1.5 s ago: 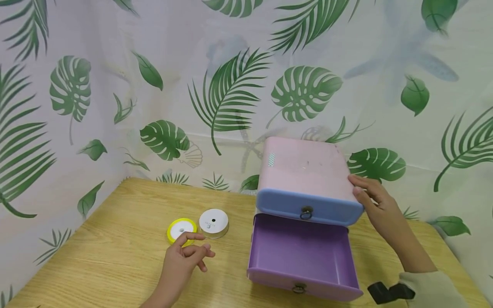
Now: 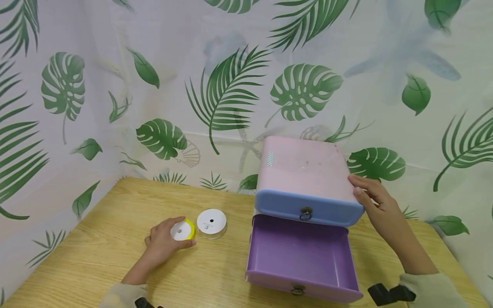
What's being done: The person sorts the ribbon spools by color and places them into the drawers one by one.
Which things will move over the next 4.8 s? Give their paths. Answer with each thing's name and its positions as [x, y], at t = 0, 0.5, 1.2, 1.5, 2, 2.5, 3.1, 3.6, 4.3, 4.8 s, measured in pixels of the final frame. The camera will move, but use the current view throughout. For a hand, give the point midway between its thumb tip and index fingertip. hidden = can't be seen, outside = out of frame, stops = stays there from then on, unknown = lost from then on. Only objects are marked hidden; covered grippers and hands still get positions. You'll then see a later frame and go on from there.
yellow ribbon spool: [182, 230] [181, 230] [184, 229] [190, 228] [208, 234] [233, 245] [264, 250] [284, 253] [289, 248] [283, 262]
left hand: [203, 224] [200, 224] [201, 223] [208, 222] [226, 230] [248, 241] [277, 248] [295, 251] [300, 248] [301, 240]

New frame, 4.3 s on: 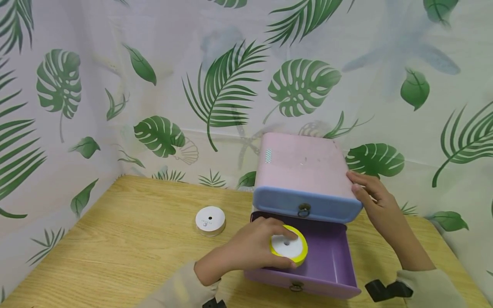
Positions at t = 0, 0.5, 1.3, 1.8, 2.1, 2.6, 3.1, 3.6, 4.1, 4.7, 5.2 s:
yellow ribbon spool: [287, 245] [281, 259] [281, 259] [281, 259] [281, 259] [281, 259] [281, 259] [281, 259] [280, 247] [280, 229] hidden
purple drawer with ring pull: [301, 282] [301, 282] [301, 282] [301, 282] [301, 282] [301, 282] [301, 282] [301, 283] [302, 269] [300, 249] [299, 238]
left hand: [298, 245] [299, 236] [297, 254] [293, 290] [288, 288] [290, 288] [297, 287] [300, 287] [303, 276] [303, 255] [303, 243]

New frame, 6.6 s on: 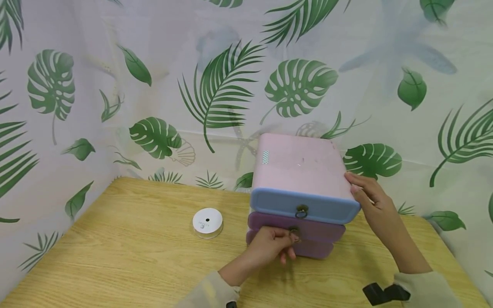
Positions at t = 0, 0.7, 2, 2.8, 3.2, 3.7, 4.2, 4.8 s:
left hand: [300, 234] [298, 235] [289, 242] [293, 247] stops

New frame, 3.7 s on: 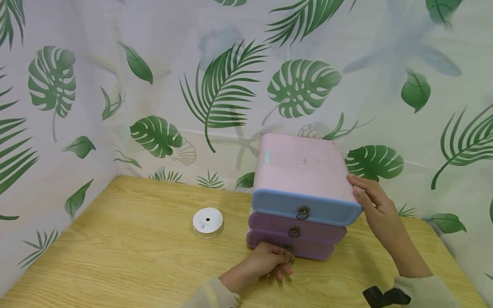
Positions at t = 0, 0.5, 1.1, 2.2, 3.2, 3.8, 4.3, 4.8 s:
left hand: [295, 249] [294, 250] [292, 251] [291, 256] [290, 246] [293, 239] [296, 237] [300, 235]

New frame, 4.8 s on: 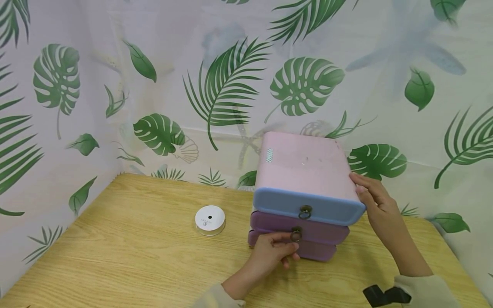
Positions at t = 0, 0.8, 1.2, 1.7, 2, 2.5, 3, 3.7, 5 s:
left hand: [301, 234] [305, 234] [304, 233] [304, 230] [303, 231] [296, 238] [290, 244] [291, 249] [297, 255]

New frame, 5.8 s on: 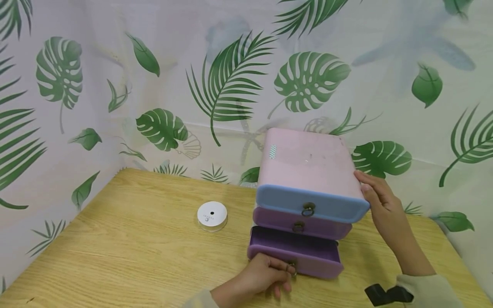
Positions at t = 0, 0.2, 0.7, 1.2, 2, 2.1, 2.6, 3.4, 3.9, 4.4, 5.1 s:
purple drawer with ring pull: [296, 262] [296, 266] [296, 280] [296, 288] stops
left hand: [296, 265] [297, 270] [297, 283] [297, 289] [286, 286] [285, 282] [270, 253] [245, 207] [235, 203] [233, 208] [232, 217]

